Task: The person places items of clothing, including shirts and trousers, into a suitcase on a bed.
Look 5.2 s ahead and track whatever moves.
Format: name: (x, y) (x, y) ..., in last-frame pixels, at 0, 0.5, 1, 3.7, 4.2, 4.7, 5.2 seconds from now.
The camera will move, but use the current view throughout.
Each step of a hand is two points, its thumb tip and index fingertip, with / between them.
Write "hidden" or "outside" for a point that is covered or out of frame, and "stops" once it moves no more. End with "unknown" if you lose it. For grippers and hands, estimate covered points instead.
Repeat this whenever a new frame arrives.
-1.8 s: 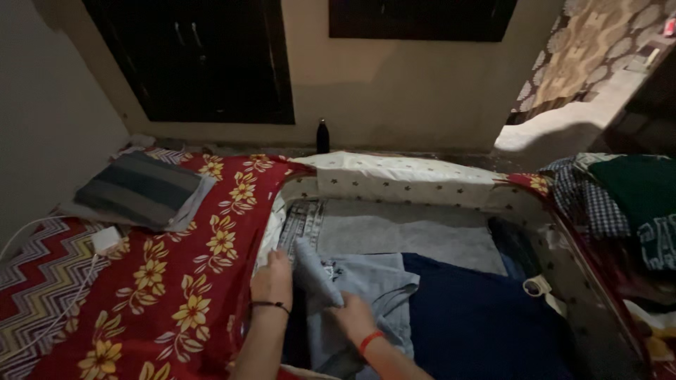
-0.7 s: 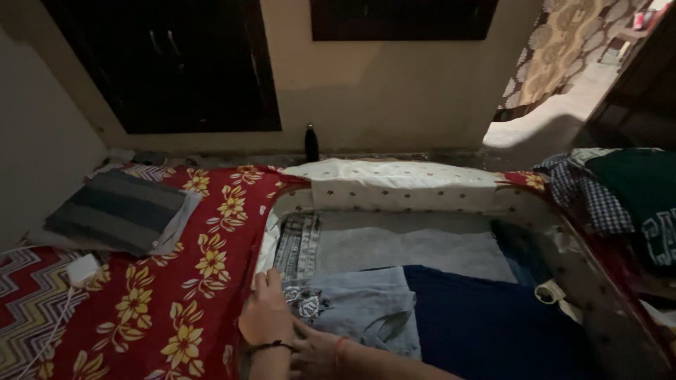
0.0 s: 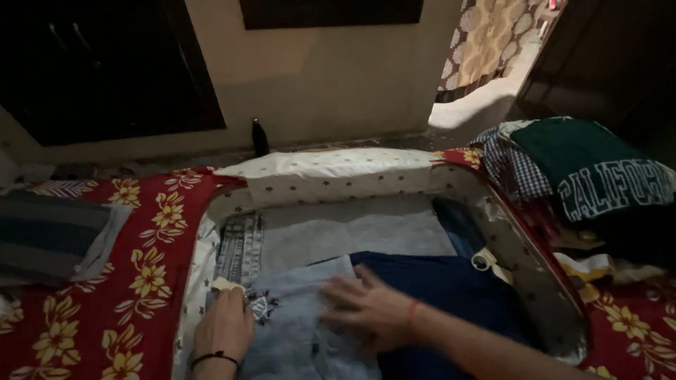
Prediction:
light blue folded garment: (298, 319) (309, 321) (309, 308) hidden hidden (228, 300) (228, 300)
green California T-shirt: (595, 166) (595, 166) (595, 166) (571, 157) (583, 164) stops
left hand: (250, 310)/(242, 302) (259, 331)/(251, 301) (325, 306)/(299, 269) unknown
right hand: (371, 353)/(322, 318) (376, 350)/(338, 296) (367, 369)/(355, 367) (595, 182)/(593, 188) (598, 197)/(584, 196) (604, 194)/(592, 193) (614, 183)/(610, 183)

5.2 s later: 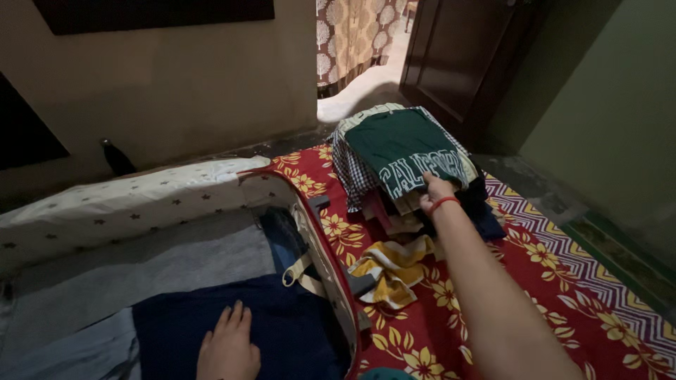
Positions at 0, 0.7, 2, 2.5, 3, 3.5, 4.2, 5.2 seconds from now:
green California T-shirt: (405, 151) (410, 140) (131, 350) (68, 370) outside outside outside outside
left hand: (245, 346)/(243, 309) (250, 342)/(245, 304) (32, 372)/(61, 359) outside outside outside outside outside
right hand: (426, 168)/(428, 168) (443, 145)/(437, 143) (230, 290)/(229, 286) (200, 298)/(209, 302) (178, 332)/(189, 307) (148, 376)/(157, 351) outside outside

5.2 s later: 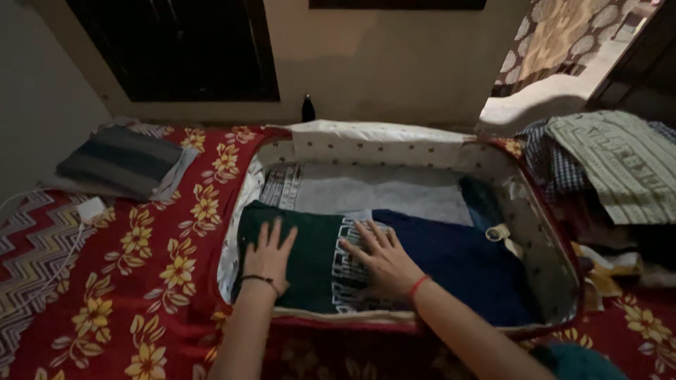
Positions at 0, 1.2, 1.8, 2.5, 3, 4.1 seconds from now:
left hand: (280, 282)/(291, 225) (299, 311)/(309, 240) (294, 312)/(307, 244) (301, 309)/(307, 247) (284, 268)/(292, 235) (251, 261)/(249, 248)
right hand: (361, 293)/(344, 236) (378, 320)/(352, 249) (372, 312)/(347, 240) (372, 311)/(350, 240) (346, 289)/(336, 236) (291, 278)/(283, 237)

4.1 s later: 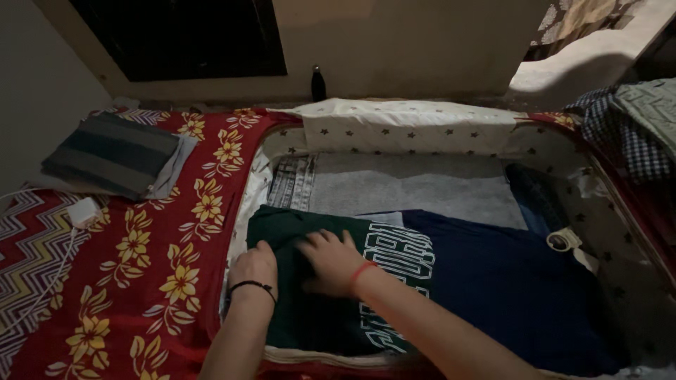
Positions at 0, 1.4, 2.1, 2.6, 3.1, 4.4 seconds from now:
green California T-shirt: (338, 280) (344, 292) (345, 276) (346, 264) stops
left hand: (263, 269)/(260, 255) (271, 229)/(273, 230) (241, 226)/(240, 221) (251, 224)/(246, 222) (376, 318)/(363, 245) (452, 300)/(415, 223)
right hand: (308, 290)/(298, 242) (322, 251)/(313, 252) (265, 320)/(259, 243) (273, 337)/(258, 267) (410, 294)/(406, 226) (560, 224)/(556, 198)

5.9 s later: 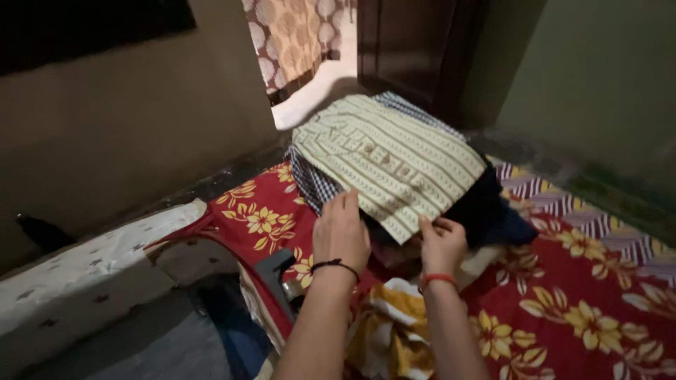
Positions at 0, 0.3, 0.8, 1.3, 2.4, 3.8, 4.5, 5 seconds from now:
cream patterned shirt: (387, 163) (385, 162) (383, 181) (410, 216) (375, 249) outside outside outside
left hand: (359, 221)/(355, 191) (358, 220)/(360, 193) (386, 226)/(395, 218) (341, 197)/(354, 198) (325, 204)/(310, 208) outside outside outside
right hand: (423, 217)/(435, 220) (419, 205)/(424, 203) (456, 208)/(440, 196) (457, 216)/(445, 205) (439, 234)/(430, 236) outside/(291, 370) (281, 369)/(280, 347) (287, 379)/(301, 358)

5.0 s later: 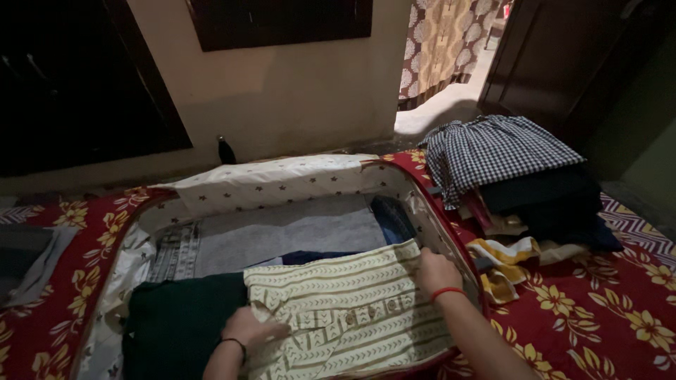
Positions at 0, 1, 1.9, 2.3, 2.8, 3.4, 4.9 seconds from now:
cream patterned shirt: (343, 313) (344, 318) (332, 320) (331, 322) (335, 319) (336, 314) (336, 311)
left hand: (286, 329)/(275, 324) (279, 299)/(267, 260) (396, 270)/(391, 272) (391, 267)/(389, 272) (392, 273)/(391, 268) (412, 308)/(420, 286) (278, 377)/(268, 367)
right hand: (416, 272)/(426, 264) (397, 263)/(393, 245) (402, 265)/(413, 232) (400, 260)/(395, 240) (418, 263)/(412, 252) (433, 244)/(431, 235) (422, 245)/(423, 239)

